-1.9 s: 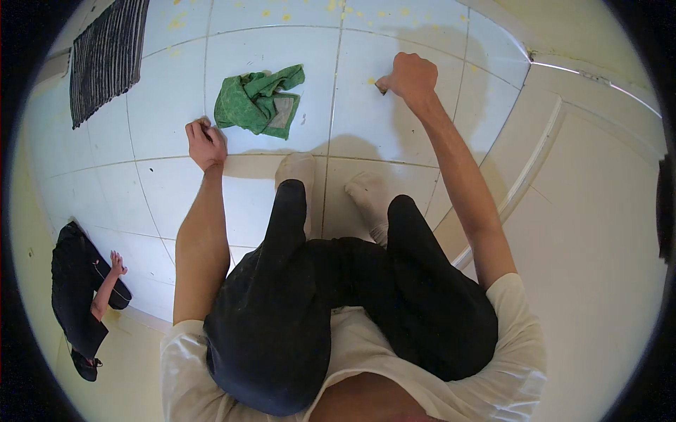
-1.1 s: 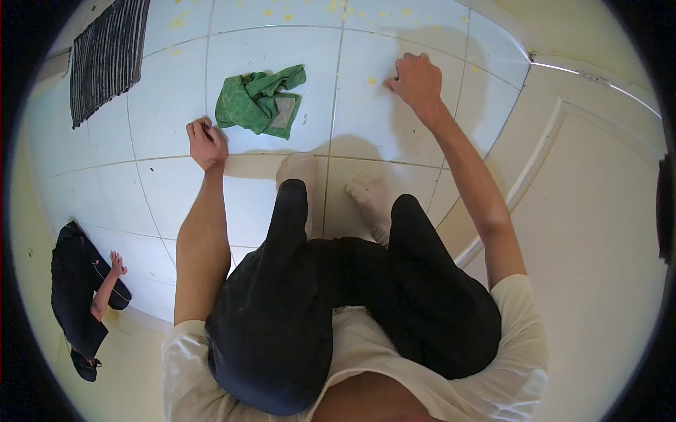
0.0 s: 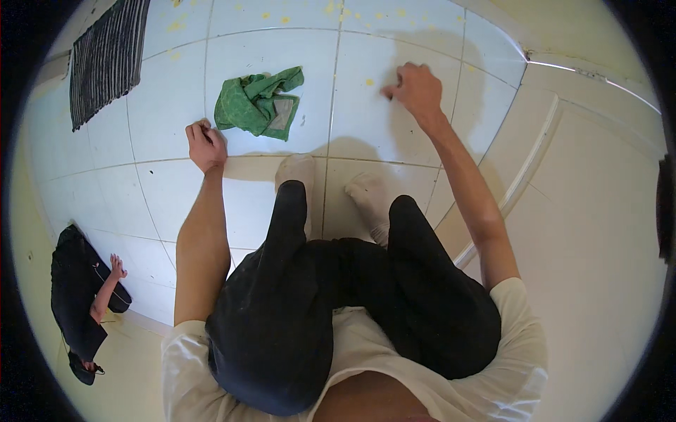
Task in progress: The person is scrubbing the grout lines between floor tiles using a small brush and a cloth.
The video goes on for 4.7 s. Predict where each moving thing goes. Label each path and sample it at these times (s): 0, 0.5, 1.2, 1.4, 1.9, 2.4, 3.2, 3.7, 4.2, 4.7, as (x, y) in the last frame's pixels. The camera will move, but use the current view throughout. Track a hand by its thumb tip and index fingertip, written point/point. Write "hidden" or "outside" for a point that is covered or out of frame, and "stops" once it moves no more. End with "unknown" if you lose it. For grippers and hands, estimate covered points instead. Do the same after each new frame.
small metal scraper-like brush: (390, 92) (389, 62) (433, 47) (412, 56) (442, 56) (445, 50) (439, 46) (439, 51) (439, 43) (443, 51)
right hand: (388, 99)/(401, 87) (392, 57)/(410, 57) (429, 56)/(438, 51) (418, 74)/(418, 57) (443, 66)/(440, 52) (449, 58)/(443, 51) (441, 59)/(439, 55) (443, 55)/(440, 47) (440, 54)/(443, 53) (445, 56)/(445, 53)

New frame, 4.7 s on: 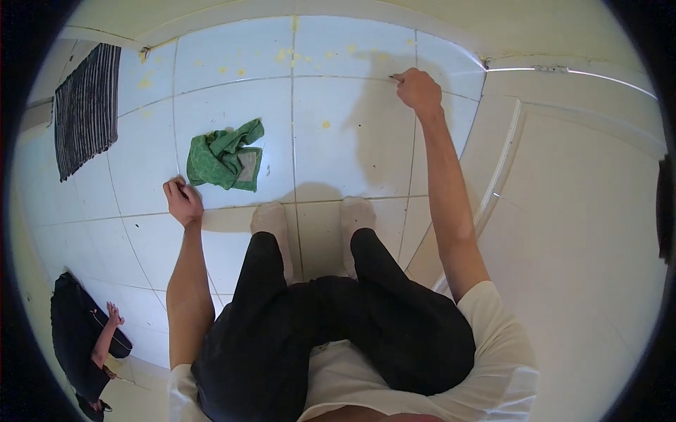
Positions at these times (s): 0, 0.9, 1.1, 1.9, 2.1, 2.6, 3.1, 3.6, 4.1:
small metal scraper-like brush: (397, 78) (388, 77) (388, 69) (388, 55) (387, 54) (389, 62) (388, 55) (391, 65) (383, 48)
right hand: (399, 82)/(400, 79) (394, 79)/(394, 74) (391, 72)/(394, 68) (389, 65)/(390, 57) (387, 65)/(386, 59) (392, 68)/(392, 60) (392, 69)/(389, 60) (398, 72)/(392, 62) (383, 55)/(385, 51)

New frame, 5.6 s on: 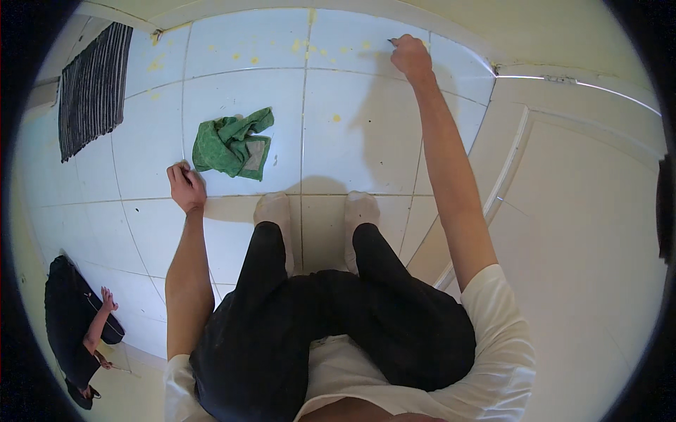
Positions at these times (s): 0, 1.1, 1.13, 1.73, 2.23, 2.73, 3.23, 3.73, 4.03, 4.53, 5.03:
small metal scraper-like brush: (394, 42) (392, 41) (396, 44) (394, 42) (399, 48) (398, 47) (396, 39) (390, 47) (378, 47) (383, 48) (371, 53)
right hand: (395, 54)/(399, 49) (397, 53)/(401, 53) (396, 53)/(400, 54) (393, 52)/(396, 51) (397, 55)/(400, 53) (399, 49)/(398, 44) (400, 49)/(399, 45) (391, 51)/(391, 49) (381, 49)/(381, 50) (383, 50)/(391, 54) (374, 54)/(389, 46)

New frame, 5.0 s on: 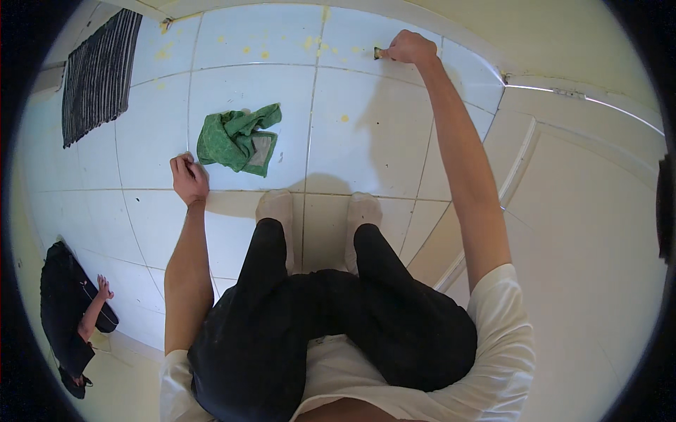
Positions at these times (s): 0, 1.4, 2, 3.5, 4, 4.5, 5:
small metal scraper-like brush: (381, 54) (380, 37) (379, 38) (383, 40) (381, 39) (378, 38) (377, 51)
right hand: (385, 56)/(400, 49) (379, 42)/(388, 35) (377, 42)/(386, 33) (388, 37)/(388, 36) (388, 33)/(388, 33) (383, 34)/(383, 34) (385, 42)/(383, 40)

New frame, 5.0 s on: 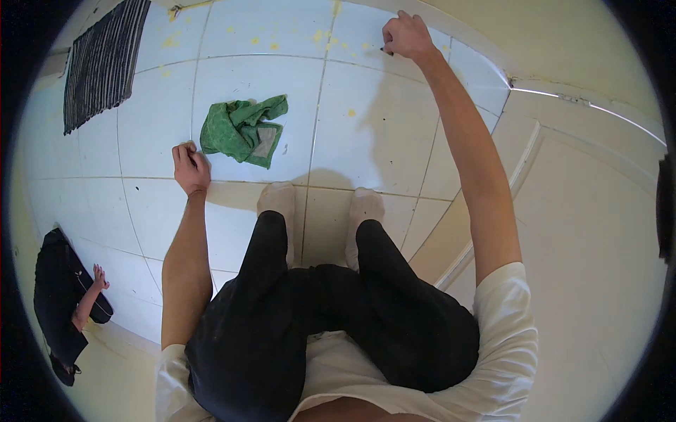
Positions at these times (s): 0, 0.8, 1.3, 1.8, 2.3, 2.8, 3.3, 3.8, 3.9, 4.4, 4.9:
small metal scraper-like brush: (386, 47) (388, 50) (391, 38) (391, 45) (387, 38) (390, 51) (392, 45) (393, 37) (392, 41) (399, 46) (401, 58)
right hand: (394, 39)/(392, 38) (395, 43)/(395, 40) (398, 40)/(397, 39) (394, 37)/(394, 38) (392, 38)/(391, 38) (394, 40)/(394, 39) (399, 42)/(400, 36) (400, 34)/(400, 33) (399, 36)/(399, 38) (398, 48)/(409, 44) (402, 55)/(413, 51)

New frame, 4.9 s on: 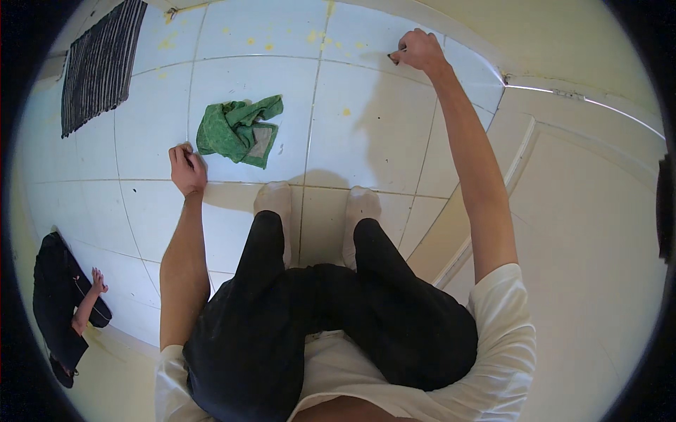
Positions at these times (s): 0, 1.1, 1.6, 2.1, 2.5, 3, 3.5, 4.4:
small metal scraper-like brush: (395, 57) (396, 58) (393, 50) (367, 66) (361, 71) (329, 72) (346, 74) (348, 71)
right hand: (396, 54)/(408, 50) (397, 57)/(407, 51) (389, 53)/(408, 52) (377, 79)/(371, 63) (361, 85)/(359, 67) (334, 83)/(340, 52) (344, 86)/(343, 66) (358, 91)/(352, 81)

